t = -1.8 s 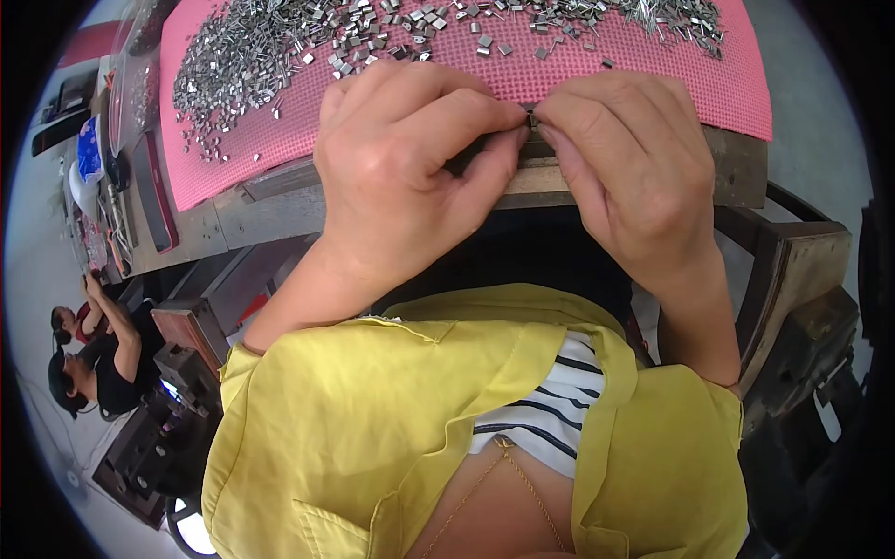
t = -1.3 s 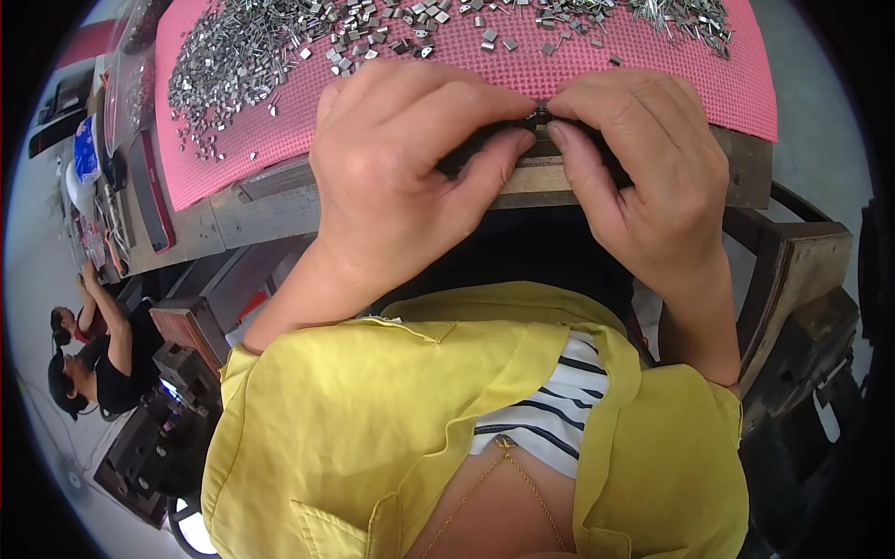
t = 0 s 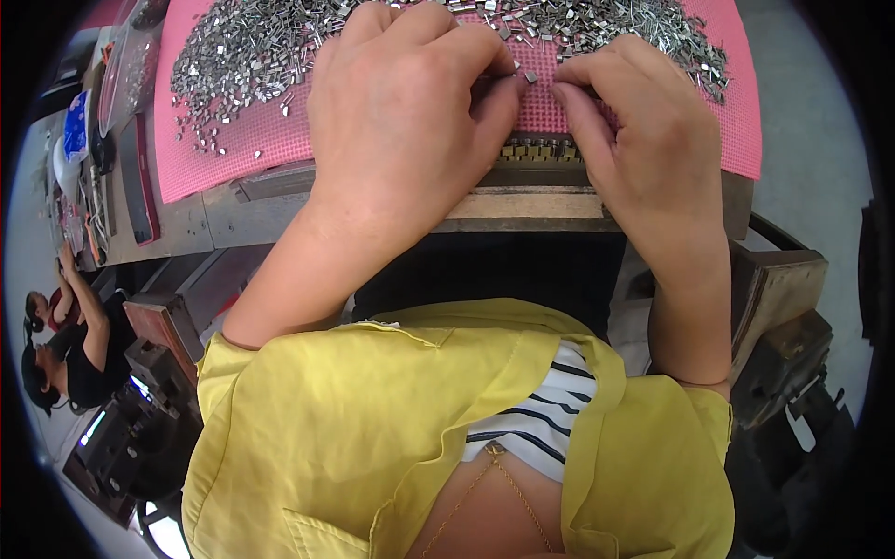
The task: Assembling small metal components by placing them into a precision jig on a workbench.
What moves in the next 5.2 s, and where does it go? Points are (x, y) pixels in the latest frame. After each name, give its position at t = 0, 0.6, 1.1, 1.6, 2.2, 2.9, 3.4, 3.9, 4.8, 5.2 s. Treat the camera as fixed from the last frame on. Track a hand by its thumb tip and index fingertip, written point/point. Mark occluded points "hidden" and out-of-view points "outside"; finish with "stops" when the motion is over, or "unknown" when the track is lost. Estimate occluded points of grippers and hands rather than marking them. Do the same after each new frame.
hinged slotted metal jig plate: (280, 183) (280, 183) (280, 183) (280, 183) (280, 183) (366, 165) (337, 170) (312, 176) (557, 157) (588, 178)
left hand: (501, 87)/(491, 67) (480, 86)/(482, 67) (515, 131)/(523, 115) (534, 156)/(560, 141) (533, 159)/(561, 121) (384, 185)/(385, 129) (339, 191)/(320, 140) (270, 207)/(201, 184) (537, 181)/(556, 133) (546, 178)/(583, 146)
right hand: (568, 86)/(574, 72) (545, 72)/(544, 58) (648, 116)/(647, 87) (602, 163)/(598, 134) (615, 159)/(614, 142) (593, 160)/(583, 141) (510, 145)/(494, 125) (505, 135)/(509, 132) (606, 214)/(626, 166) (634, 199)/(634, 181)

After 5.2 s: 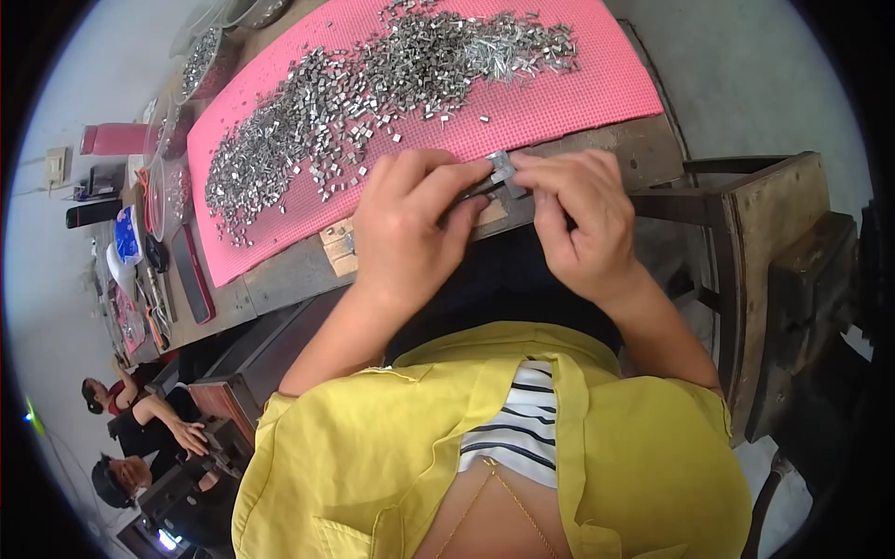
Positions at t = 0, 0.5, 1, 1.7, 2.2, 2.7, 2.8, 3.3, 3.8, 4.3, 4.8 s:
left hand: (470, 201)/(478, 164) (425, 133)/(428, 117) (447, 132)/(443, 125) (432, 154)/(430, 139) (447, 156)/(437, 150) (444, 194)/(445, 186) (444, 194)/(444, 186) (445, 198)/(444, 191) (451, 179)/(443, 150) (442, 121)/(441, 108) (436, 128)/(432, 113)
right hand: (546, 187)/(525, 171) (551, 18)/(547, 14) outside (529, 144)/(519, 129) (504, 171)/(495, 164) (510, 177)/(489, 168) (512, 178)/(485, 167) (513, 175)/(483, 162) (481, 372)/(456, 369) (486, 359)/(463, 333) (475, 104)/(481, 91)

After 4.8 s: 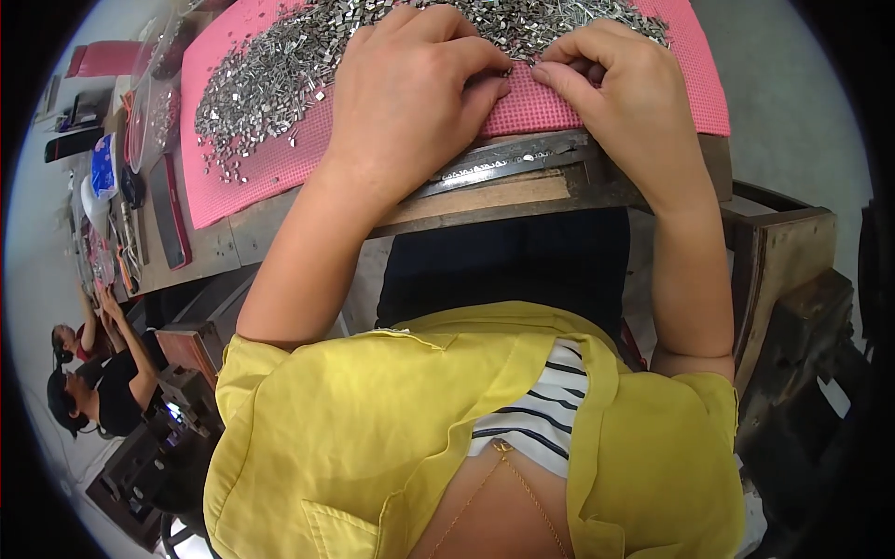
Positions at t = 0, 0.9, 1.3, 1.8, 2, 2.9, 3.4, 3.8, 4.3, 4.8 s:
left hand: (497, 82)/(495, 65) (497, 120)/(496, 107) (494, 147)/(498, 139) (501, 150)/(505, 142) (504, 155)/(515, 146) (305, 142)/(282, 124) (342, 97)/(286, 34) (301, 78)/(276, 43) (290, 103)/(279, 92) (325, 134)/(313, 137)
right hand: (547, 68)/(554, 56) (577, 138)/(571, 130) (551, 148)/(553, 140) (552, 153)/(552, 144) (553, 151)/(552, 140) (596, 128)/(585, 96) (379, 106)/(328, 80) (373, 95)/(325, 70) (407, 129)/(357, 112) (389, 124)/(381, 113)

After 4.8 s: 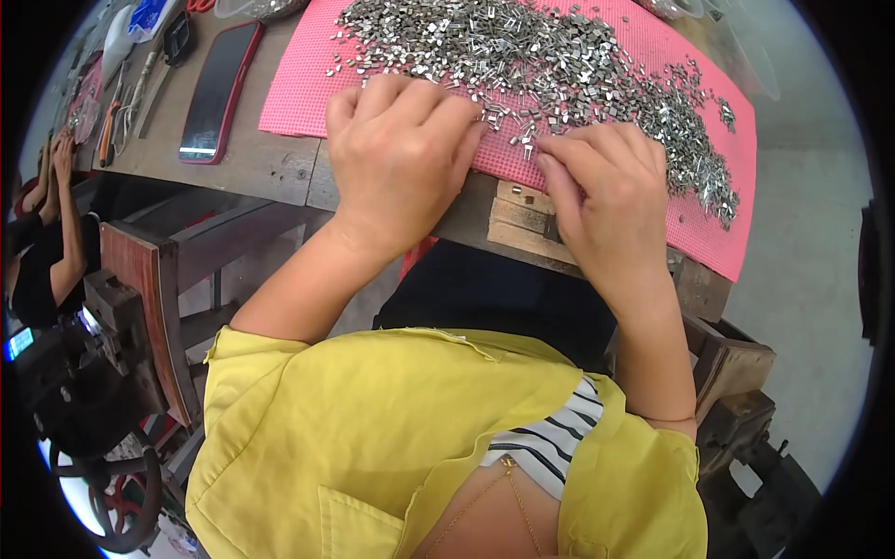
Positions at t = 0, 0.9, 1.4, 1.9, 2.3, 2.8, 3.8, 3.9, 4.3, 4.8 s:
left hand: (471, 125)/(464, 122) (450, 135)/(451, 125) (559, 218)/(570, 211) (565, 230)/(578, 227) (565, 233)/(576, 230) (476, 131)/(483, 119) (483, 148)/(475, 136) (480, 154)/(468, 142) (462, 142)/(464, 135) (553, 193)/(554, 181)
right hand: (547, 162)/(549, 149) (623, 248)/(630, 238) (603, 247)/(615, 242) (600, 244)/(610, 241) (598, 244)/(606, 238) (610, 225)/(610, 204) (601, 143)/(602, 132) (632, 167)/(626, 152) (641, 243)/(640, 230) (623, 243)/(629, 225)

